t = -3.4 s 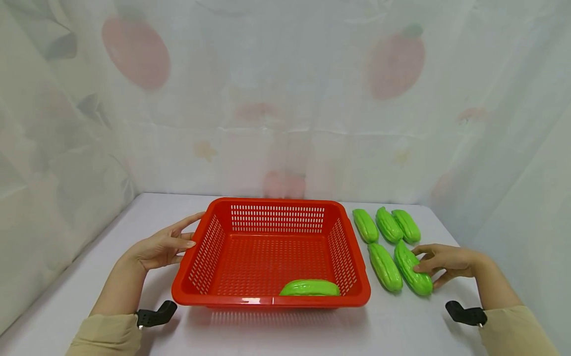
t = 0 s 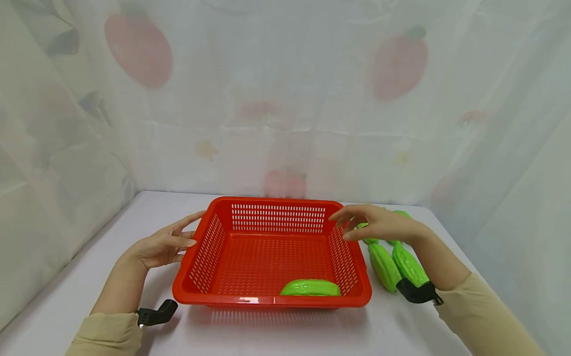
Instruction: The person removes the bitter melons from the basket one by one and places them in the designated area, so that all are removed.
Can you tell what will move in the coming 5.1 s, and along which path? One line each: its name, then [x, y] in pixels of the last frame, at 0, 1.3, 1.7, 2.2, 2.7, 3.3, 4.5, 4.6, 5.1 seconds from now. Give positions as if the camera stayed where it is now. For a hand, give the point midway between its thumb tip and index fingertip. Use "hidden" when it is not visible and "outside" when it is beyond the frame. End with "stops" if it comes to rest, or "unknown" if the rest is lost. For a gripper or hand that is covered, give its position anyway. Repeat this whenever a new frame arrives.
green bitter melon: [310, 289] [310, 289] [310, 289] [310, 289] [311, 288] [306, 286] [299, 263] [300, 260] [311, 246]
right hand: [332, 232] [292, 266] [292, 278] [295, 286] [296, 288] [293, 284] [289, 255] [290, 253] [304, 236]

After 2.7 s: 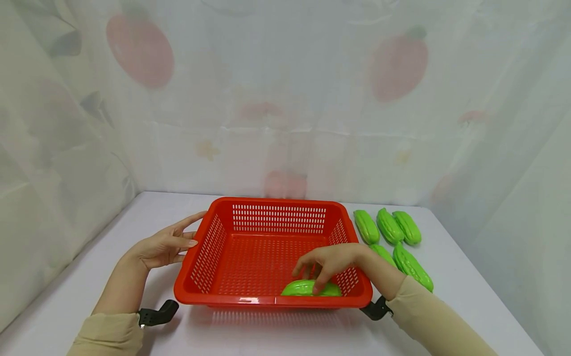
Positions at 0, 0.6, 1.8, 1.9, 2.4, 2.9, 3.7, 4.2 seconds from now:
green bitter melon: [311, 289] [307, 286] [299, 264] [300, 261] [311, 246] [329, 233] [359, 224] [382, 230]
right hand: [297, 288] [294, 284] [289, 256] [291, 253] [304, 236] [323, 223] [355, 213] [379, 218]

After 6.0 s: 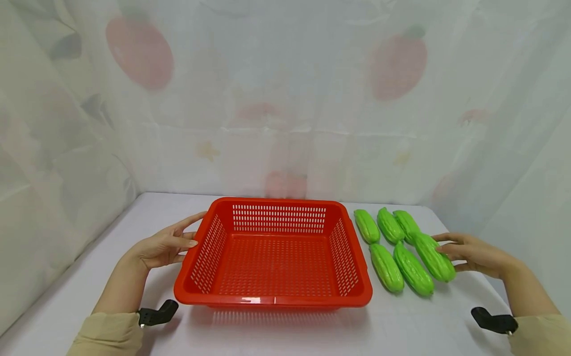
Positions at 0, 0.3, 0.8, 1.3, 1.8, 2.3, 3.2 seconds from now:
green bitter melon: [434, 257] [437, 262] [438, 268] [437, 268] stops
right hand: [431, 245] [433, 251] [435, 257] stops

